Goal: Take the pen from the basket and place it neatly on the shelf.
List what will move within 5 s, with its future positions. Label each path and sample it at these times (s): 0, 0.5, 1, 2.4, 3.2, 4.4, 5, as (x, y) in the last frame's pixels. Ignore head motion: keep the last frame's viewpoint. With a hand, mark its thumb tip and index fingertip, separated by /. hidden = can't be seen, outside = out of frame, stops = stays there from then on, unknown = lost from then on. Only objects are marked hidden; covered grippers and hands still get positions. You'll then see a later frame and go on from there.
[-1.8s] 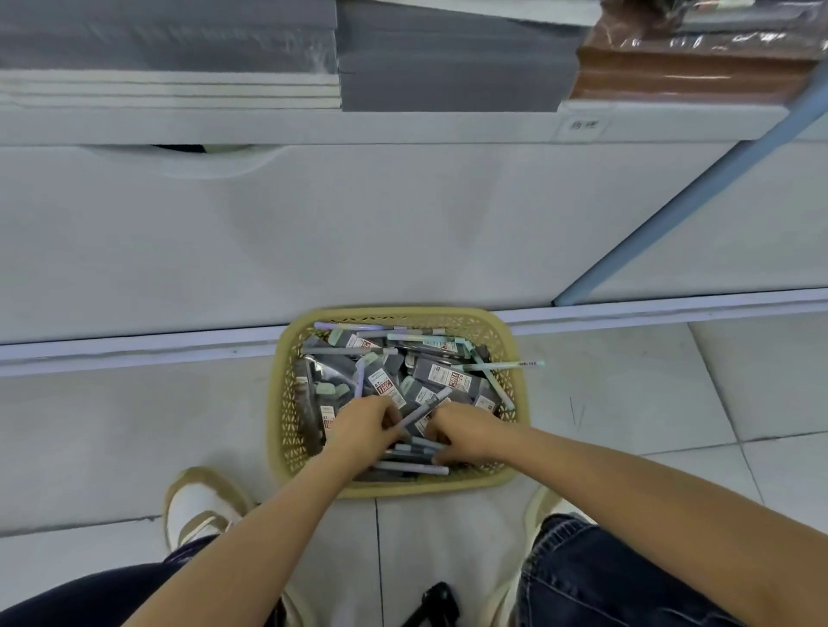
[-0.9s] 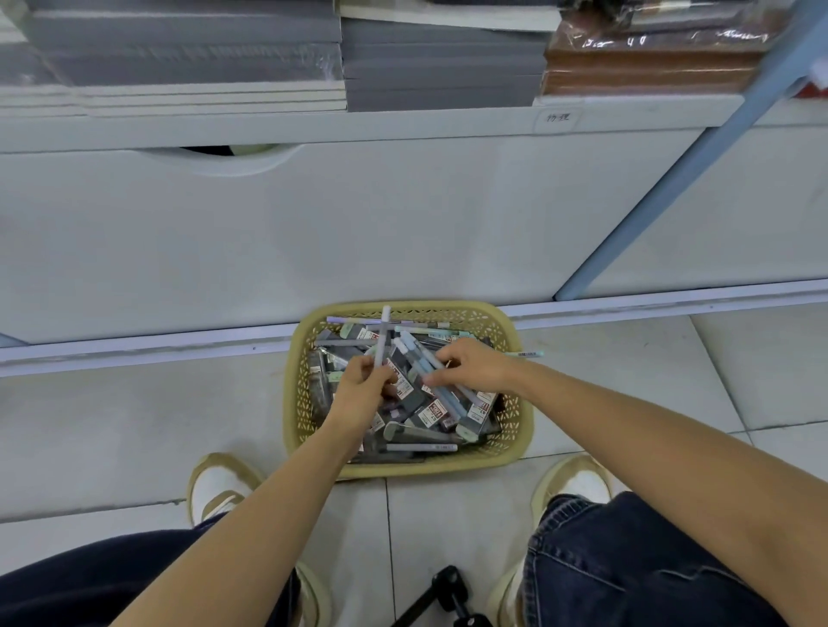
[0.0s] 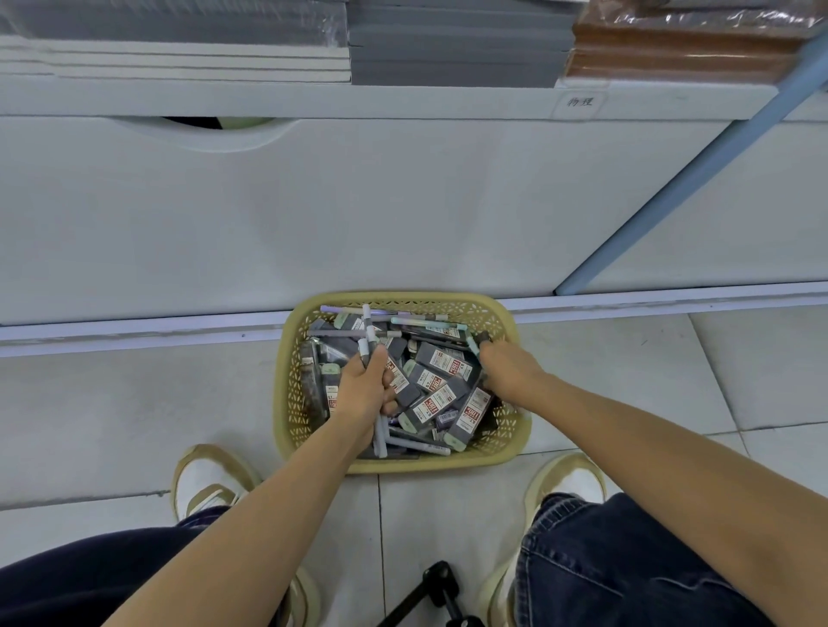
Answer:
mint gradient pen: (474, 346) (416, 376) (407, 288) hidden hidden hidden hidden
mint gradient pen: (462, 371) (405, 374) (389, 294) hidden hidden hidden hidden
gray pen with white cap: (370, 339) (371, 328) (374, 243) hidden hidden hidden hidden
left hand: (385, 347)/(386, 364) (404, 343)/(395, 349) (404, 280)/(392, 290) unknown
right hand: (488, 373)/(487, 360) (398, 372)/(398, 374) (411, 262)/(400, 234) unknown

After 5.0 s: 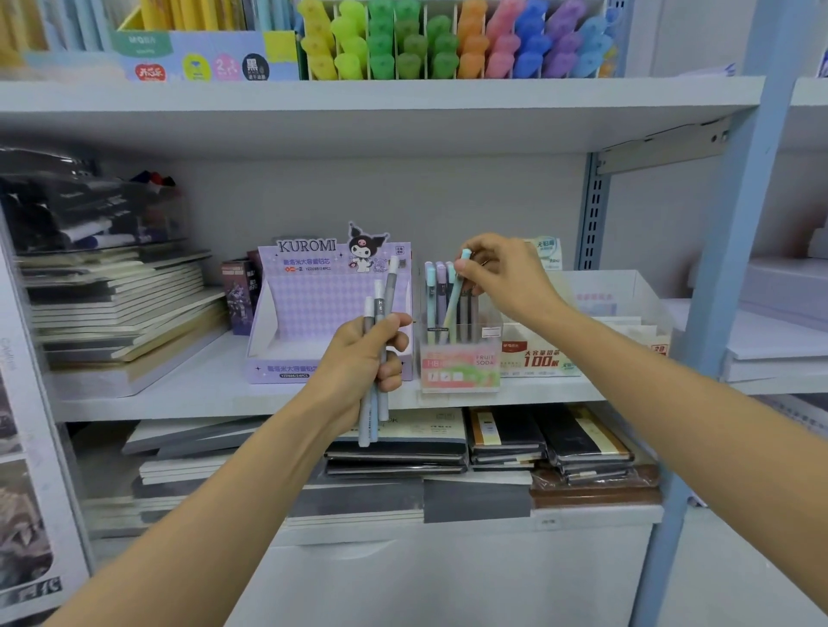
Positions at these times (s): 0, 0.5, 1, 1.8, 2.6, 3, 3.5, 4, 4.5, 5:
gray pen with white cap: (389, 295) (408, 302) (427, 327) (478, 276) (453, 302) hidden hidden hidden hidden hidden
gray pen with pale pink cap: (380, 346) (387, 355) (411, 361) (401, 333) (409, 353) (437, 354) (497, 267) (476, 298) (474, 300) (475, 306)
light blue pen: (374, 375) (377, 378) (394, 384) (386, 372) (391, 375) (415, 377) (398, 370) (403, 366) (404, 361) (413, 358)
gray pen with white cap: (367, 372) (370, 375) (388, 380) (377, 380) (380, 386) (402, 386) (388, 380) (391, 377) (396, 378) (399, 376)
left hand: (396, 318)/(409, 323) (400, 317)/(424, 326) (422, 320)/(448, 332) (405, 326)/(419, 332) (410, 323)/(434, 330) (436, 322)/(461, 331) (408, 329)/(425, 329) (409, 325)/(433, 335) (411, 336)/(434, 336) (419, 333)/(445, 333)
right hand: (460, 262)/(459, 261) (439, 275)/(442, 271) (446, 263)/(436, 266) (504, 228)/(501, 230) (451, 274)/(456, 267) (441, 292)/(429, 290) (520, 214)/(522, 216) (481, 260)/(483, 260) (472, 264)/(476, 262) (469, 264)/(469, 260)

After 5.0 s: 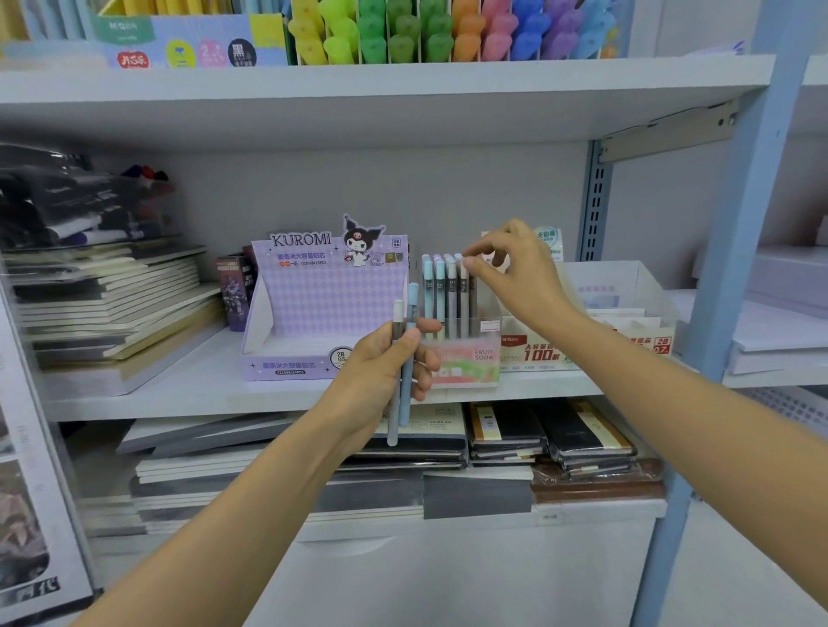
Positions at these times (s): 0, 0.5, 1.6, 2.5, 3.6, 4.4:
light blue pen: (409, 354) (459, 286) (476, 297) (476, 296) hidden hidden
gray pen with white cap: (395, 372) (404, 369) (413, 354) (459, 263) (436, 293) hidden
left hand: (415, 329)/(441, 328) (427, 317)/(446, 316) (419, 330)/(420, 323) (424, 366)/(419, 299) (421, 376)/(430, 314) outside
right hand: (466, 257)/(467, 253) (498, 221)/(486, 228) (479, 259)/(476, 254) (513, 206)/(501, 209) (438, 258)/(445, 250) (430, 590)/(422, 593)

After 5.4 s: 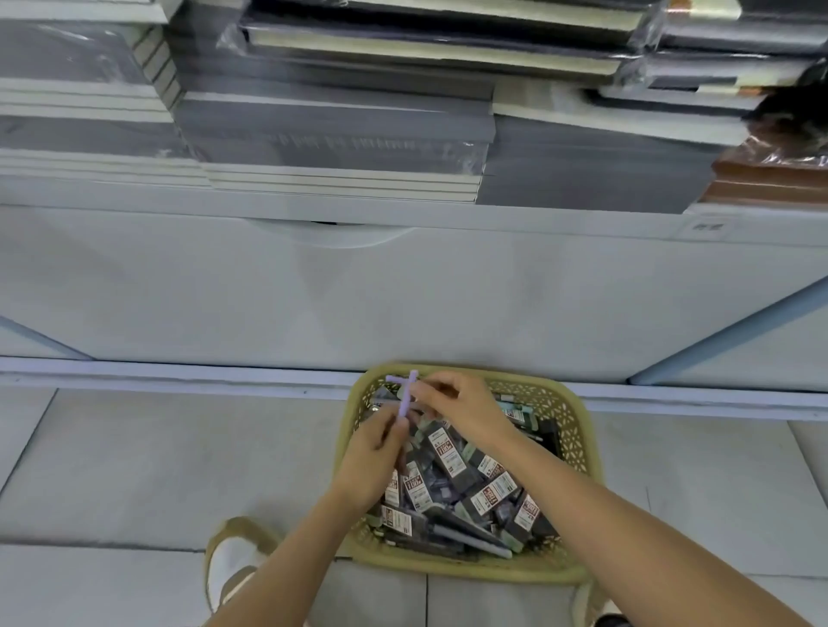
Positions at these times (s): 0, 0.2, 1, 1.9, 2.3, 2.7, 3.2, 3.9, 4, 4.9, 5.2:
lilac pen: (406, 398) (372, 399) (385, 392) (391, 397) (396, 393) (385, 399) (442, 411) (416, 384) (411, 379) hidden hidden
purple and yellow gradient pen: (399, 380) (421, 383) (471, 360) (419, 392) (409, 383) (392, 387) (452, 407) (424, 366) (421, 360) outside hidden
plain gray pen: hidden (398, 428) (459, 410) (410, 406) (388, 404) (379, 405) (432, 410) (407, 389) (400, 388) hidden hidden
brownish gray pen: hidden (421, 409) (421, 409) (421, 409) (421, 409) (429, 401) (488, 413) (456, 402) (456, 412) hidden hidden
mint gradient pen: hidden hidden hidden hidden hidden hidden (500, 422) (497, 378) (496, 362) hidden hidden
left hand: (403, 417)/(413, 425) (371, 416)/(384, 426) (399, 403)/(406, 411) (398, 396)/(418, 424) (409, 403)/(414, 425) (396, 408)/(398, 428) (452, 429)/(420, 447) (445, 392)/(436, 412) (438, 386)/(430, 419) unknown
right hand: (409, 388)/(406, 388) (436, 412)/(442, 383) (441, 374)/(440, 376) (406, 406)/(410, 385) (433, 386)/(430, 383) (458, 414)/(461, 410) (490, 393)/(485, 390) (499, 358)/(497, 353) (509, 343)/(502, 340) (652, 67)/(583, 114) unknown

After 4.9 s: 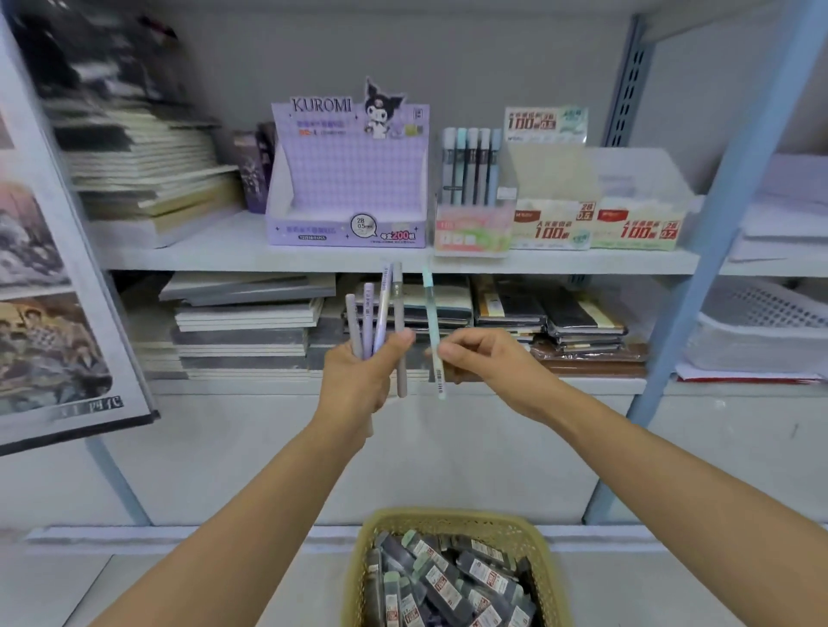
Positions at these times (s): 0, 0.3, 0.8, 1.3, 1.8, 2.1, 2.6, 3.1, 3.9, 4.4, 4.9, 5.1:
lilac pen: (367, 323) (386, 273) (377, 186) (372, 174) (378, 173) (379, 172) (378, 173) (389, 174) (414, 165) (405, 175) (408, 178) (378, 163)
purple and yellow gradient pen: (383, 310) (401, 261) (395, 165) (390, 157) (393, 158) (395, 156) (395, 156) (404, 159) (430, 147) (441, 159) (462, 163) (450, 160)
plain gray pen: (356, 343) (371, 287) (359, 199) (357, 186) (361, 187) (362, 185) (363, 185) (374, 185) (399, 181) (390, 187) (391, 189) (366, 184)
brownish gray pen: (400, 330) (422, 281) (413, 184) (406, 172) (410, 174) (411, 174) (412, 175) (424, 174) (494, 143) (481, 157) hidden hidden
mint gradient pen: (433, 334) (432, 298) (487, 128) (472, 148) (471, 146) (468, 144) (470, 144) (461, 157) hidden hidden hidden hidden
left hand: (410, 329)/(392, 354) (431, 289)/(424, 302) (422, 194)/(407, 221) (410, 186)/(408, 202) (414, 188)/(412, 204) (416, 186)/(412, 203) (418, 187)/(413, 204) (429, 189)/(423, 203) (429, 171)/(447, 175) (437, 187)/(439, 189) (446, 191)/(438, 200) (425, 181)/(420, 173)
right hand: (437, 348)/(427, 356) (434, 303)/(420, 311) (525, 86)/(517, 79) (483, 125)/(477, 123) (479, 116)/(476, 104) (476, 117)/(472, 109) (472, 117)/(470, 109) (462, 128)/(462, 124) (516, 104)/(509, 105) (481, 127)/(484, 111) (474, 141)/(465, 132) (498, 142)/(496, 146)

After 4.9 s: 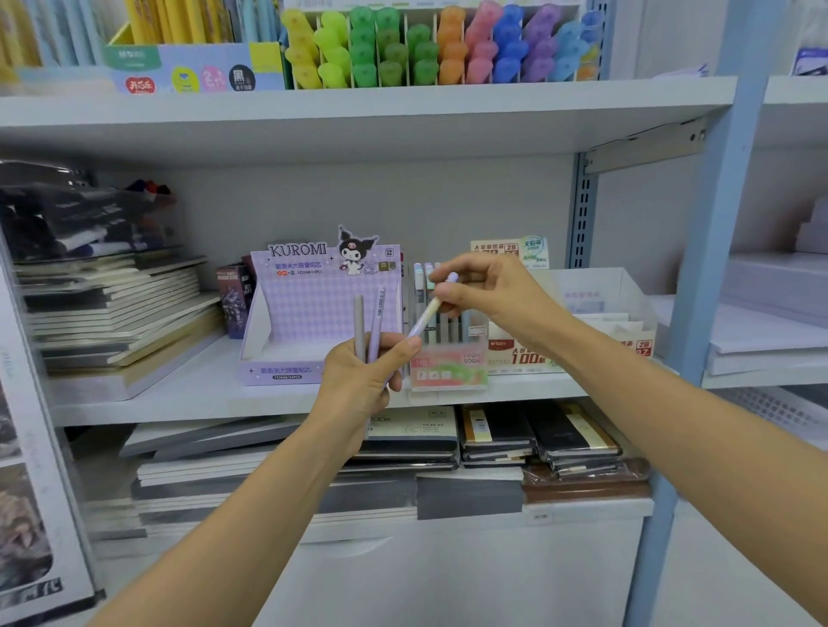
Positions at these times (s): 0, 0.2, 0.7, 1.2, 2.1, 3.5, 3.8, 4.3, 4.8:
lilac pen: (376, 327) (345, 316) (355, 316) (393, 321) (400, 318) (443, 361) (453, 362) (483, 279) (469, 294)
purple and yellow gradient pen: (427, 314) (415, 314) (429, 347) (475, 268) (457, 298) stops
plain gray pen: (360, 339) (334, 338) (343, 326) (380, 321) (382, 343) (366, 327) (393, 326) (403, 321) (405, 332)
left hand: (415, 338)/(408, 344) (393, 330)/(388, 322) (412, 322)/(401, 319) (401, 315)/(418, 326) (401, 337)/(415, 349) (421, 324)/(417, 326) (443, 328)/(439, 333) (406, 325)/(427, 320) (407, 342)/(419, 335)
right hand: (437, 290)/(429, 279) (461, 292)/(459, 293) (449, 324)/(437, 338) (498, 225)/(493, 229) (458, 268)/(453, 261) (453, 338)/(444, 346) (439, 300)/(433, 299) (501, 239)/(491, 235) (473, 263)/(465, 251)

